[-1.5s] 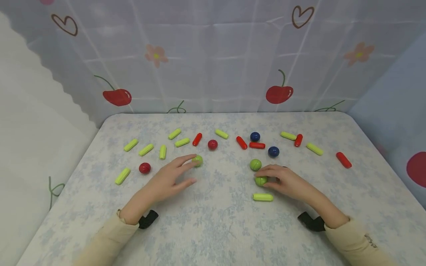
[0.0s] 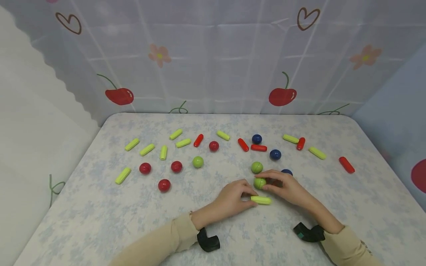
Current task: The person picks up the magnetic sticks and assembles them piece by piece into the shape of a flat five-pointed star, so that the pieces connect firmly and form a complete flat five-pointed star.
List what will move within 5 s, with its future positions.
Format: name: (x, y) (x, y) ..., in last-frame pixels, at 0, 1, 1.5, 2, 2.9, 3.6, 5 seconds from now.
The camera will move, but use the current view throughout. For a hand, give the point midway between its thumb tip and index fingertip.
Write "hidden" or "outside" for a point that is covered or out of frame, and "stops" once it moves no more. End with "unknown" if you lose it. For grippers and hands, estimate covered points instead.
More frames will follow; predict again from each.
green magnetic ball: (260, 183) (252, 183) (250, 182) (250, 184) (250, 184) (248, 184) (246, 187)
yellow-green magnetic stick: (261, 199) (238, 181) (236, 179) stops
green magnetic ball: (198, 162) (198, 162) (198, 162) (198, 161) (215, 171) (220, 172) (221, 171)
left hand: (259, 201) (236, 181) (233, 177) (213, 158) (219, 171) (224, 171) (167, 150)
right hand: (261, 182) (254, 182) (251, 183) (251, 184) (251, 185) (249, 184) (248, 187)

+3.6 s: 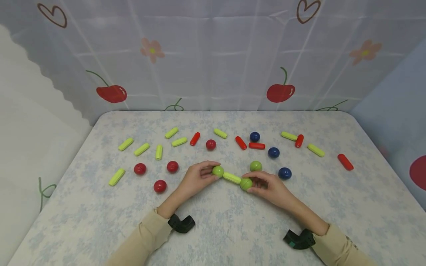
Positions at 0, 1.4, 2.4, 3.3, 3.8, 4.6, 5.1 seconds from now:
green magnetic ball: (246, 184) (244, 187) (244, 187) (243, 190) (239, 200) (241, 203) (240, 204)
yellow-green magnetic stick: (232, 177) (231, 179) (231, 178) (231, 179) (230, 186) (234, 189) (234, 190)
green magnetic ball: (218, 171) (218, 171) (218, 171) (221, 170) (223, 173) (227, 174) (227, 174)
yellow-green magnetic stick: (159, 152) (159, 152) (166, 145) (207, 173) (209, 172) (213, 170) (213, 170)
left hand: (221, 171) (162, 150) (167, 147) (208, 173) (210, 171) (207, 166) (175, 157)
right hand: (248, 185) (246, 187) (246, 187) (245, 190) (236, 177) (222, 173) (223, 172)

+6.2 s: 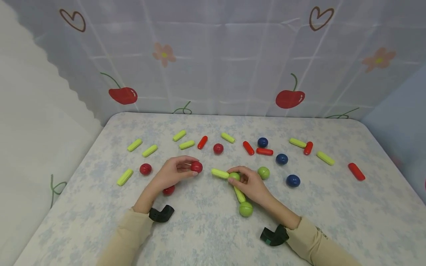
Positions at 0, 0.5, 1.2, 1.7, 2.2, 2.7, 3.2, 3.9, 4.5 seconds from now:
green magnetic ball: (246, 209) (244, 210) (237, 215) (222, 220) (217, 219) (213, 222) stops
yellow-green magnetic stick: (240, 194) (238, 195) (233, 198) (229, 203) (227, 205) (225, 209) stops
green magnetic ball: (234, 178) (232, 179) (230, 182) (235, 188) (235, 195) stops
yellow-green magnetic stick: (220, 174) (217, 176) (217, 176) (224, 178) (225, 178) (226, 178) (227, 178) (226, 178) (227, 183)
red magnetic ball: (196, 167) (202, 171) (204, 170) (215, 168) (219, 168) stops
yellow-green magnetic stick: (187, 145) (187, 145) (187, 145) (187, 145) (187, 145) (187, 144) (192, 150) (207, 163) (209, 166)
left hand: (199, 168) (205, 171) (205, 170) (194, 164) (184, 148) (189, 145) (194, 152) (207, 164) (209, 166)
right hand: (229, 176) (227, 178) (226, 179) (226, 181) (226, 185) (228, 186) (228, 186) (226, 185) (225, 171)

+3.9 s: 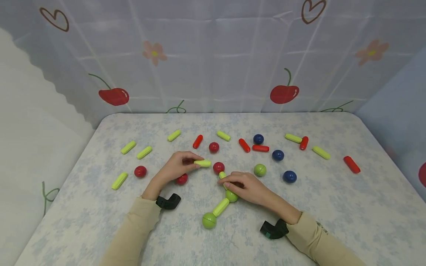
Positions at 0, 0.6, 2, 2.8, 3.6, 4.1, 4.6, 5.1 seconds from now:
yellow-green magnetic stick: (223, 177) (224, 183) (227, 185) stops
yellow-green magnetic stick: (202, 163) (205, 166) (207, 168) (207, 171) stops
red magnetic ball: (181, 179) (181, 179) (183, 173) (192, 170) stops
yellow-green magnetic stick: (174, 135) (174, 135) (174, 135) (174, 135) (174, 135) (174, 136) (173, 155) (175, 181)
left hand: (203, 164) (205, 166) (188, 173) (195, 169) (176, 147) (177, 136) (177, 155) (179, 180)
right hand: (223, 184) (221, 170) (217, 170) stops

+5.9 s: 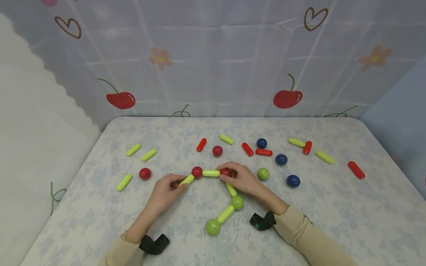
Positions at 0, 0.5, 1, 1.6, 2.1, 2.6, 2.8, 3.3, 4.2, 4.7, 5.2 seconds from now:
green magnetic ball: (213, 227) (213, 227) (213, 227) (213, 227) (213, 227) (213, 227) (213, 227) (213, 227) (205, 219) (197, 221) (196, 221)
yellow-green magnetic stick: (226, 214) (226, 214) (226, 214) (226, 214) (226, 214) (226, 214) (226, 214) (226, 214) (219, 209) (214, 217) (213, 219)
green magnetic ball: (238, 202) (238, 202) (238, 202) (238, 202) (238, 202) (238, 202) (238, 202) (238, 202) (232, 200) (231, 213) (231, 216)
yellow-green magnetic stick: (231, 189) (231, 188) (231, 188) (231, 187) (231, 187) (231, 187) (231, 186) (231, 186) (230, 187) (232, 196) (234, 200)
yellow-green magnetic stick: (211, 173) (212, 173) (212, 172) (212, 172) (212, 172) (212, 172) (213, 171) (213, 170) (208, 169) (216, 171) (222, 173)
red magnetic ball: (197, 172) (198, 171) (198, 171) (198, 171) (198, 171) (198, 171) (198, 171) (199, 169) (198, 168) (208, 168) (213, 168)
yellow-green magnetic stick: (187, 181) (188, 180) (187, 180) (187, 181) (187, 181) (187, 181) (187, 181) (191, 181) (192, 180) (198, 179) (201, 176)
red magnetic ball: (145, 174) (145, 174) (145, 174) (145, 174) (146, 174) (173, 186) (176, 189) (179, 192) (183, 191) (185, 187) (186, 184)
left hand: (189, 182) (190, 180) (189, 182) (184, 178) (154, 173) (178, 186) (182, 190) (185, 193) (189, 191) (191, 187) (191, 185)

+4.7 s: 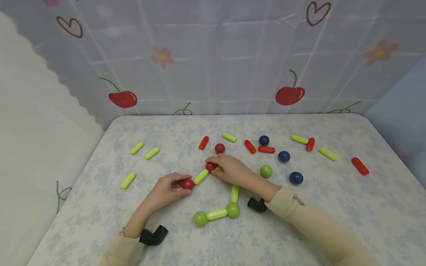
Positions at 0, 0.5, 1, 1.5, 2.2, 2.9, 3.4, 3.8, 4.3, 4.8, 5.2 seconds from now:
yellow-green magnetic stick: (217, 214) (216, 216) (215, 218) (215, 218) (213, 222) stops
green magnetic ball: (234, 210) (234, 213) (233, 216) (232, 217) (230, 223) (230, 225) stops
yellow-green magnetic stick: (235, 194) (237, 198) (237, 200) (236, 201) (238, 207) (237, 208) stops
yellow-green magnetic stick: (219, 168) (225, 171) (227, 172) (226, 173) hidden hidden hidden (228, 180) (229, 179) hidden hidden
red magnetic ball: (211, 166) (216, 166) (217, 168) (218, 168) (221, 172) (221, 172) (221, 172) (219, 174) (222, 174) stops
yellow-green magnetic stick: (201, 177) (204, 174) (205, 174) (204, 173) (207, 176) (208, 177) (208, 177) (207, 178) (209, 179) stops
yellow-green magnetic stick: (128, 180) (128, 180) (128, 180) (128, 180) (128, 180) (128, 180) (132, 178) (179, 196) (190, 203) (194, 201) (196, 200)
left hand: (194, 185) (194, 183) (195, 181) (194, 178) (196, 181) (152, 168) (137, 179) (181, 192) (193, 201) (197, 199) (197, 197)
right hand: (210, 168) (216, 167) (217, 168) (218, 169) (220, 171) (220, 172) (220, 172) (214, 177) stops

